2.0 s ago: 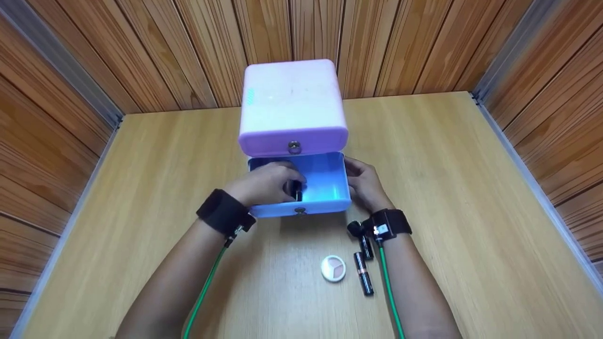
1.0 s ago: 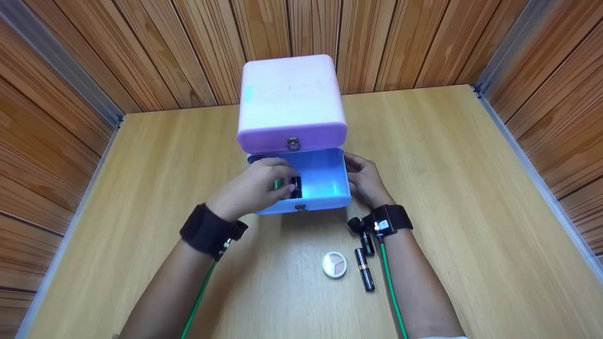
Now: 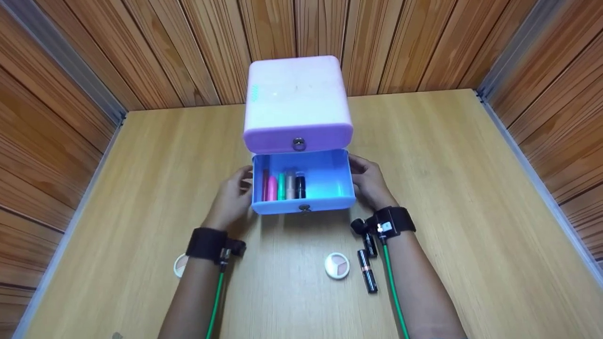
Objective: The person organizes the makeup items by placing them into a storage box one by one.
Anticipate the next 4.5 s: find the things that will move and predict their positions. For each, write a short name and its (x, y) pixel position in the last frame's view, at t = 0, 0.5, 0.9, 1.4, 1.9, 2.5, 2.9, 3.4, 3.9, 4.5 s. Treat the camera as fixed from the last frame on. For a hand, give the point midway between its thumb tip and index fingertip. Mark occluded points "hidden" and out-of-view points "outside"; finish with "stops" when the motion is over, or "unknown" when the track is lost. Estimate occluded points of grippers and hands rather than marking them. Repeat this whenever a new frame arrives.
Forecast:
glossy black lipstick: (370, 246) (370, 246) (370, 246) (370, 246) (370, 246) (366, 239) (369, 241) (374, 178) (334, 160) (313, 175)
right hand: (347, 165) (348, 165) (347, 165) (351, 161) (386, 170) (368, 226) (364, 231) (375, 167) (339, 148) (316, 167)

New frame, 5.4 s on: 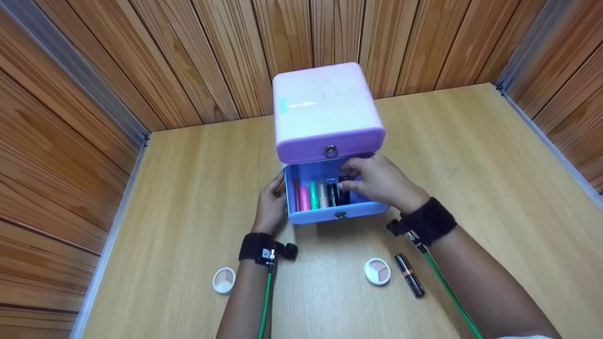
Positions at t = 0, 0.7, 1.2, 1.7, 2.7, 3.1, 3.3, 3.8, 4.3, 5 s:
right hand: (345, 182) (344, 189) (347, 192) (348, 179) (393, 199) (404, 215) (403, 225) (402, 244) (401, 256) (399, 253)

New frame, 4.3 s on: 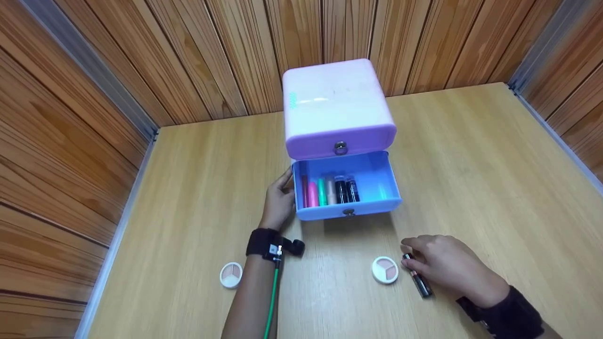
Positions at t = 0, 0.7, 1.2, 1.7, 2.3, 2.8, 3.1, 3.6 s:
black makeup tube with copper band: (416, 275) (418, 267) (420, 243) (414, 221) (392, 191) (373, 176) (365, 178) (360, 186)
right hand: (408, 255) (407, 252) (412, 227) (408, 205) (387, 174) (372, 159) (365, 163) (359, 172)

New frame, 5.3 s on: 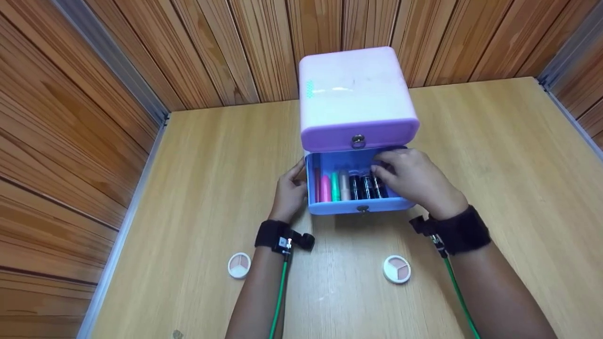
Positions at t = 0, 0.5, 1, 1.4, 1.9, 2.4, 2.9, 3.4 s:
blue plastic drawer: (361, 183) (361, 183) (361, 183) (361, 183) (361, 182) (361, 179) (359, 172) (358, 166)
right hand: (377, 169) (401, 170) (378, 220) (367, 224) (364, 226) (364, 218) (361, 202) (358, 188)

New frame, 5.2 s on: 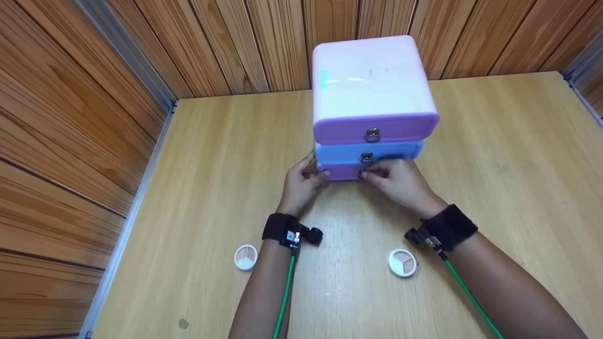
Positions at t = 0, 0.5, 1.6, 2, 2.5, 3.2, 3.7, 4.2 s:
purple plastic drawer: (358, 171) (359, 172) (361, 173) (363, 175) (366, 181) (368, 189) (369, 194) (369, 195)
right hand: (368, 177) (369, 183) (371, 187) (373, 191) (374, 204) (378, 219) (380, 231) (378, 233)

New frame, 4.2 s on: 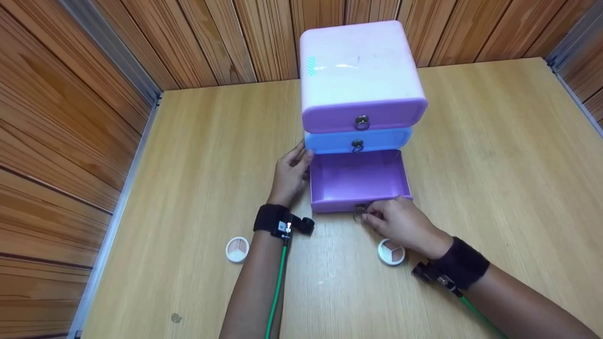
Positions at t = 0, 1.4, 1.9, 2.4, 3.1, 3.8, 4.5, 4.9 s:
round white eyeshadow compact: (391, 251) (387, 251) (386, 245) (375, 222) (350, 189) (329, 182) (321, 189) (322, 191)
right hand: (369, 221) (386, 258) (386, 247) (373, 225) (348, 192) (327, 184) (322, 194) (322, 197)

